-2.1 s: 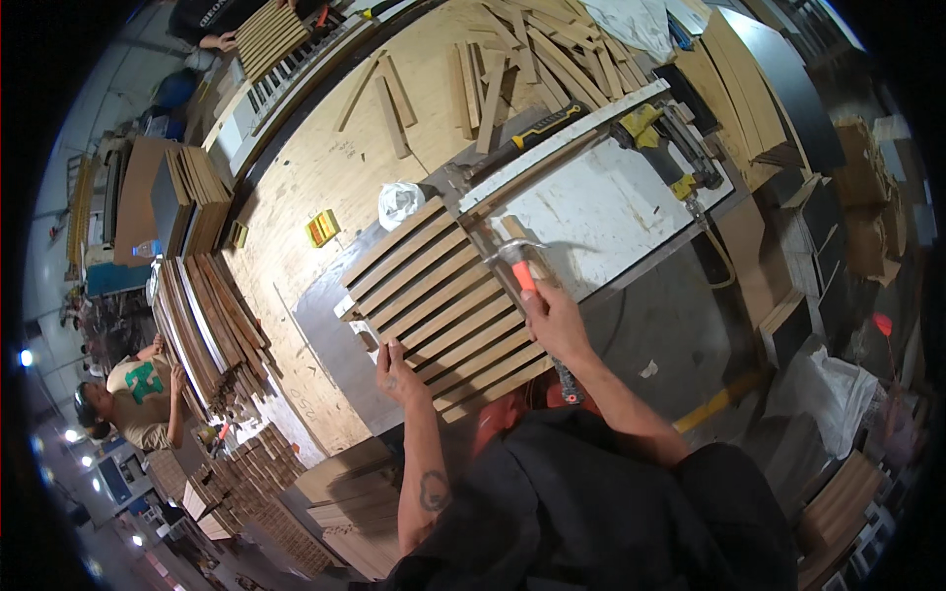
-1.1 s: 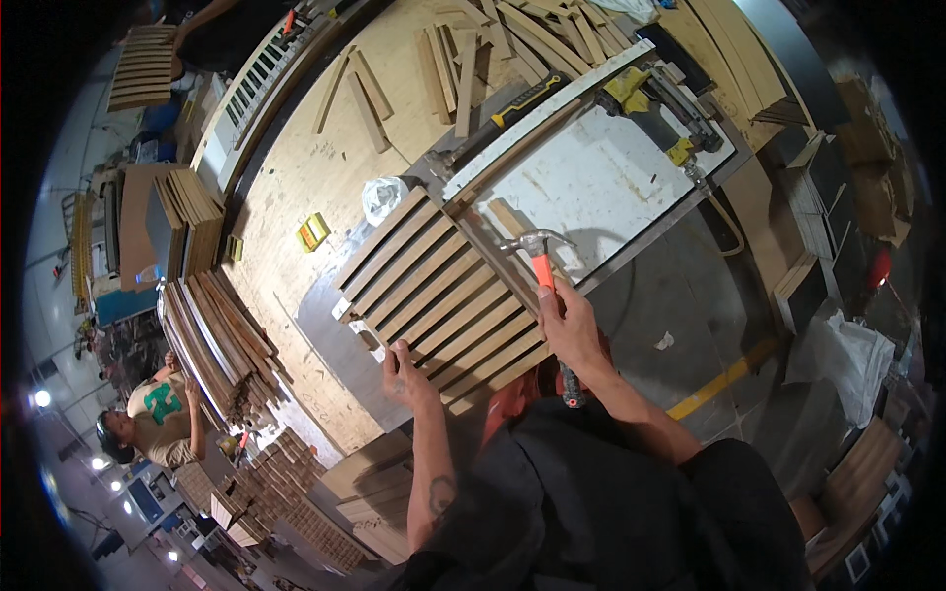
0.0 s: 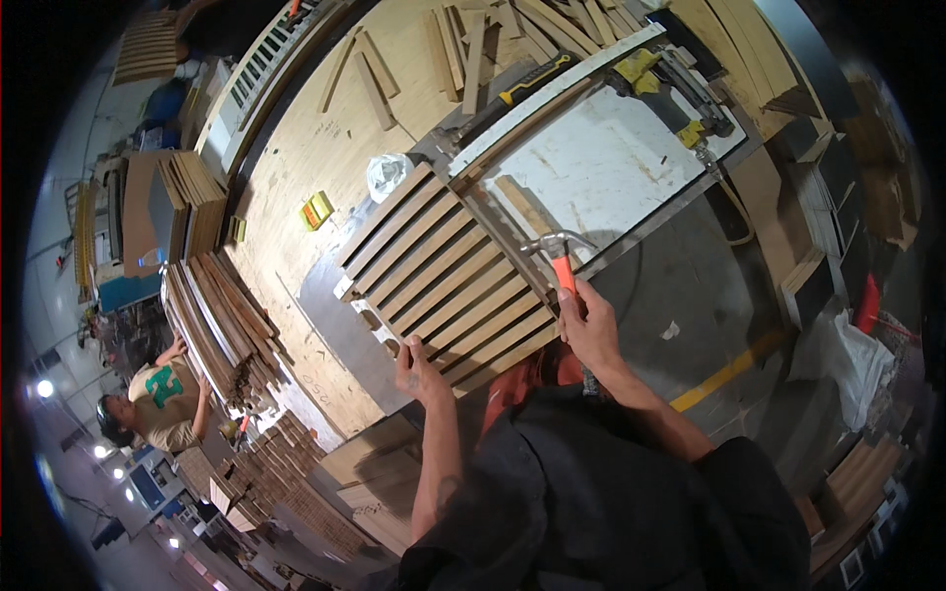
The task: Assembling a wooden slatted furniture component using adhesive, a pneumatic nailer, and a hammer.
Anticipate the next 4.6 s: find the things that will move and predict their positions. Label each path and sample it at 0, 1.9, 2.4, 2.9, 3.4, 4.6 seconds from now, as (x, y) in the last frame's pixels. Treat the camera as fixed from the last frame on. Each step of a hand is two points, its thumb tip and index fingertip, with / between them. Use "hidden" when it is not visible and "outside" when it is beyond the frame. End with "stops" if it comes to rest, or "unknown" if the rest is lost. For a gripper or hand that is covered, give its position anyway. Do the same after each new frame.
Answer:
claw hammer with orange handle: (571, 293) (547, 264) (562, 255) (580, 265) (575, 260) (589, 224)
wooden slatted panel: (445, 279) (440, 283) (437, 280) (430, 284) (430, 283) (427, 296)
left hand: (412, 340)/(413, 340) (393, 304)/(387, 299) (408, 311)/(398, 308) (419, 318)/(406, 316) (418, 316)/(407, 313) (400, 334)/(384, 329)
right hand: (558, 296)/(558, 291) (535, 255)/(539, 263) (551, 242)/(548, 249) (564, 243)/(564, 255) (557, 243)/(558, 255) (571, 201)/(569, 208)

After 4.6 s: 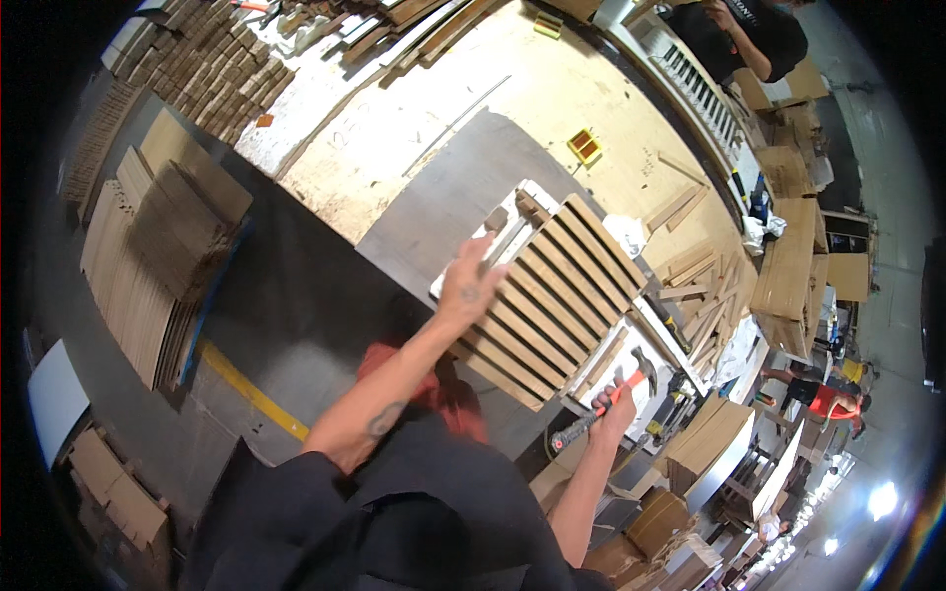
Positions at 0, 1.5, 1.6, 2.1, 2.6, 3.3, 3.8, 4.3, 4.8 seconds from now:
claw hammer with orange handle: (610, 397) (564, 429) (562, 420) (556, 436) (556, 431) (570, 448) (560, 432) (559, 434) (570, 456)
left hand: (500, 268)/(488, 239) (491, 308)/(481, 292) (492, 308)/(482, 292) (479, 333)/(464, 309) (480, 328)/(467, 309) (466, 340)/(447, 314) (478, 328)/(473, 299) (478, 325)/(471, 299) (464, 353)/(450, 311)
right hand: (625, 385)/(614, 380) (574, 411)/(562, 408) (575, 412)/(564, 408) (565, 428)/(550, 423) (570, 422)/(554, 418) (580, 439)/(566, 432) (573, 426)/(558, 421) (571, 423)/(555, 419) (587, 445)/(571, 439)

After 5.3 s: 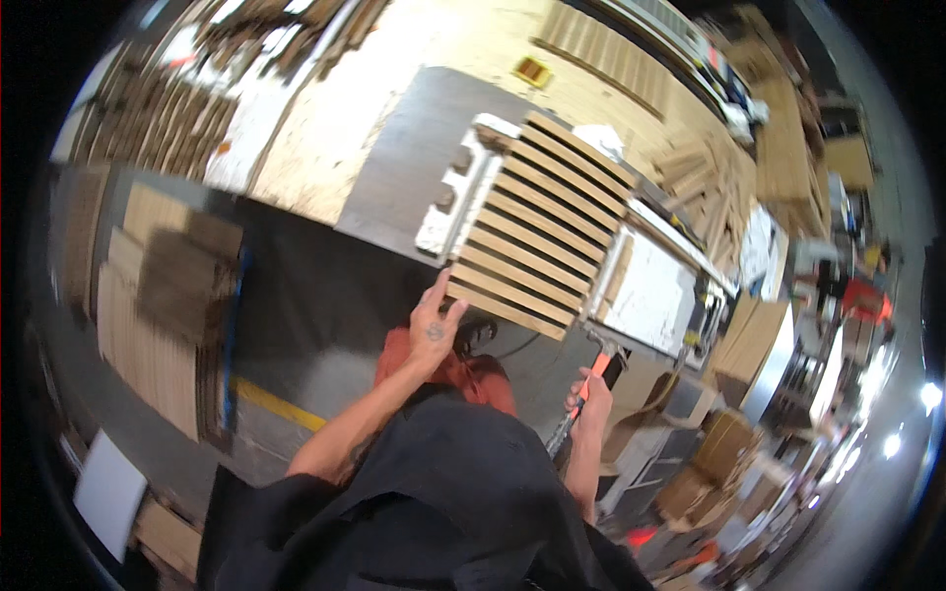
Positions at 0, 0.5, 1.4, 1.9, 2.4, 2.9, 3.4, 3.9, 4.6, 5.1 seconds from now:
claw hammer with orange handle: (587, 387) (580, 411) (570, 370) (588, 355) (663, 316) hidden hidden hidden (659, 307) (659, 307)
wooden slatted panel: (544, 225) (532, 219) (528, 214) (543, 221) (543, 221) (547, 226) (543, 221) (390, 123) (338, 113) (362, 127)
left hand: (465, 303)/(450, 272) (443, 294)/(433, 280) (446, 268)/(433, 247) (493, 255)/(477, 223) (545, 282)/(546, 242) (499, 322)/(508, 329) (511, 315)/(514, 309) (301, 211)/(270, 211) (266, 174)/(234, 176) (315, 193)/(286, 186)
right hand: (599, 375)/(584, 373) (579, 398)/(567, 403) (575, 354)/(560, 361) (588, 341)/(575, 351) (650, 316)/(657, 314) (592, 168)/(602, 155) (595, 153)/(602, 138) (526, 90)/(542, 60) (483, 66)/(476, 66) (446, 87)/(451, 93)

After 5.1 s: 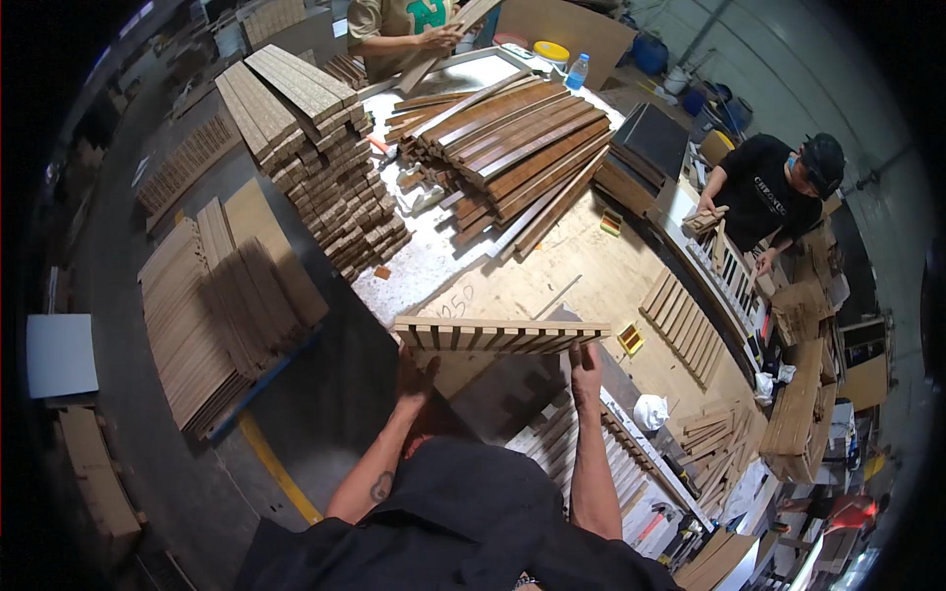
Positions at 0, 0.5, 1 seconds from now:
left hand: (438, 360)/(415, 337) (412, 325)/(395, 304) (404, 329)/(393, 312)
right hand: (575, 343)/(573, 343) (572, 341)/(552, 341) (566, 356)/(571, 343)

